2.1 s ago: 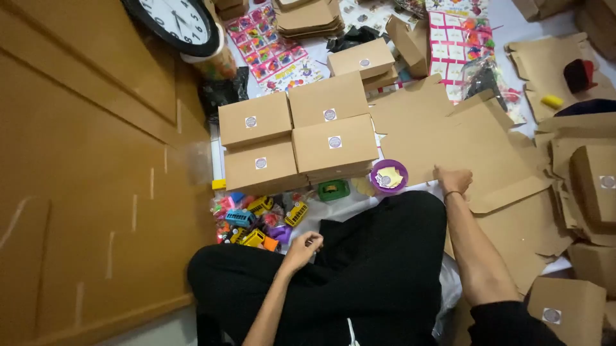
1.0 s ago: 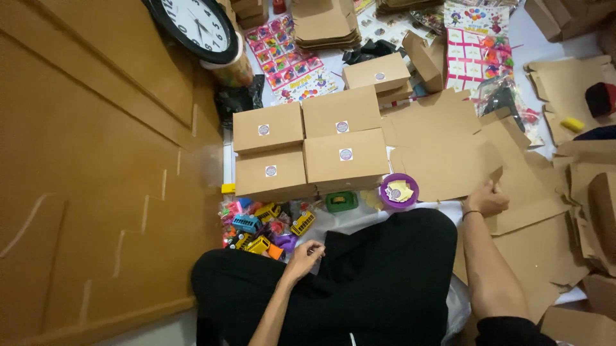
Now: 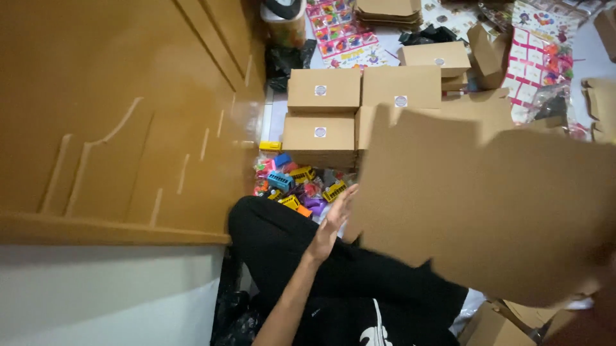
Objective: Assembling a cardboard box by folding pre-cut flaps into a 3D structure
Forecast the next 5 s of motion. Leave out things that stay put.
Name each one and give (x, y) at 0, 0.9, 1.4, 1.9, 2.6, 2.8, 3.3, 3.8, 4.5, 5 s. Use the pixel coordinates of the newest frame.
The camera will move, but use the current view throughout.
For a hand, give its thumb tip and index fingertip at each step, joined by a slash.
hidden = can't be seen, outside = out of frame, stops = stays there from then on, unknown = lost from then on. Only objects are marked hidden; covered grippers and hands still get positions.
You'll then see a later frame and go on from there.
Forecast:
flat pre-cut brown cardboard box blank: (498, 169) (370, 235) (381, 234) (375, 197) (377, 222) (374, 227) (371, 241) (375, 243) (382, 247) (383, 248)
left hand: (337, 219)/(351, 190) (310, 229)/(302, 213) (300, 237)/(307, 228) (296, 214)/(300, 205) (314, 203)/(315, 185) (328, 206)/(324, 188) (334, 207)/(319, 184) (405, 190)/(402, 189) (395, 205)/(387, 199) (395, 204)/(392, 201)

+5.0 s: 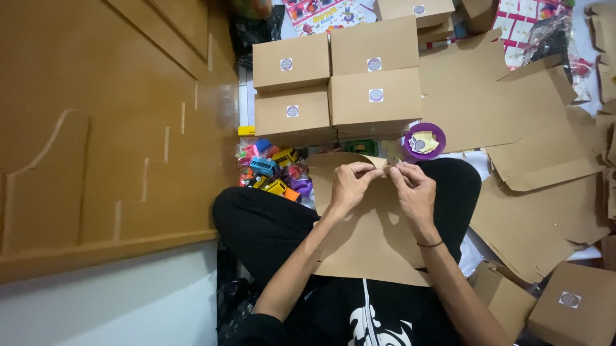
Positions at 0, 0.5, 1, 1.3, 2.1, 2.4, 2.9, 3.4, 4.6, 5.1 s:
right hand: (390, 169)/(391, 167) (387, 171)/(386, 170) (388, 169)/(387, 172) (387, 169)/(386, 175) (389, 169)/(386, 171) (389, 169)/(388, 170) (386, 167)/(386, 171) (383, 167)/(386, 168) (375, 171)/(377, 165) (385, 168)/(384, 170)

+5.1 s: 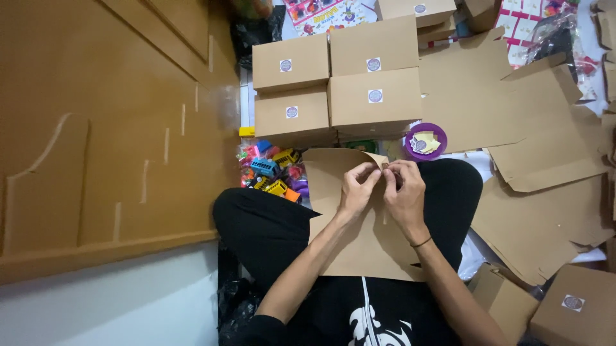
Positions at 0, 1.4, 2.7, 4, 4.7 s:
flat pre-cut brown cardboard box blank: (366, 216) (354, 210) (350, 217) (355, 225) (359, 223)
left hand: (380, 172)/(381, 167) (316, 170)/(308, 164) (313, 174)/(314, 169) (324, 176)/(322, 175) (326, 174)/(325, 174)
right hand: (386, 169)/(385, 171) (402, 161)/(403, 156) (313, 155)/(319, 155) (329, 181)/(330, 183) (332, 180)/(333, 181)

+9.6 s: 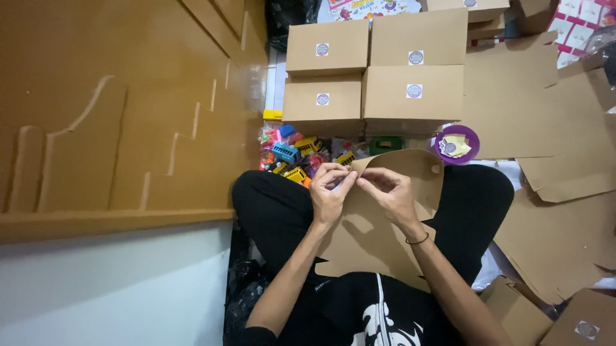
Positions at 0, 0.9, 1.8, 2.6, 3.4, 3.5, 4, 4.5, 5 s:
left hand: (356, 174)/(353, 174) (356, 183)/(353, 177) (354, 183)/(356, 177) (357, 182)/(356, 183) (360, 179)/(357, 184) (362, 178)/(357, 176) (361, 179)/(349, 161) (360, 176)/(357, 170) (360, 173)/(358, 172)
right hand: (358, 183)/(358, 176) (361, 183)/(361, 182) (356, 187)/(361, 184) (357, 193)/(362, 191) (363, 183)/(363, 182) (366, 180)/(365, 179) (366, 176)/(361, 179) (367, 168)/(363, 173) (367, 170)/(363, 174)

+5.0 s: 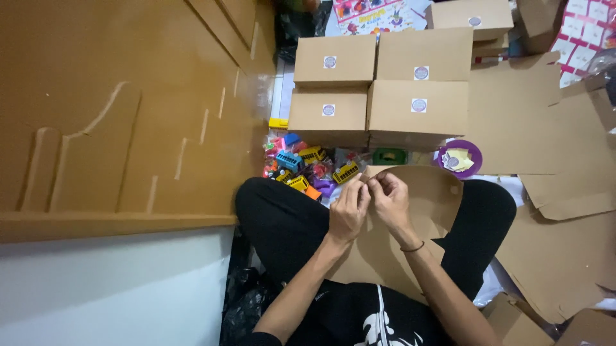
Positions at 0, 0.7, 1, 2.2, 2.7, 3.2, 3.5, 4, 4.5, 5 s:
left hand: (365, 184)/(363, 183) (362, 181)/(361, 178) (363, 181)/(357, 168) (361, 180)/(361, 169) (358, 182)/(361, 171) (357, 180)/(363, 165) (360, 183)/(364, 166) (351, 178)/(353, 169) (353, 174)/(358, 154) (363, 175)/(372, 157)
right hand: (371, 181)/(368, 185) (368, 184)/(365, 185) (368, 182)/(365, 181) (367, 180)/(361, 177) (365, 182)/(362, 178) (362, 182)/(360, 175) (367, 178)/(366, 178) (384, 189)/(377, 180) (444, 186)/(440, 163) (454, 188)/(450, 158)

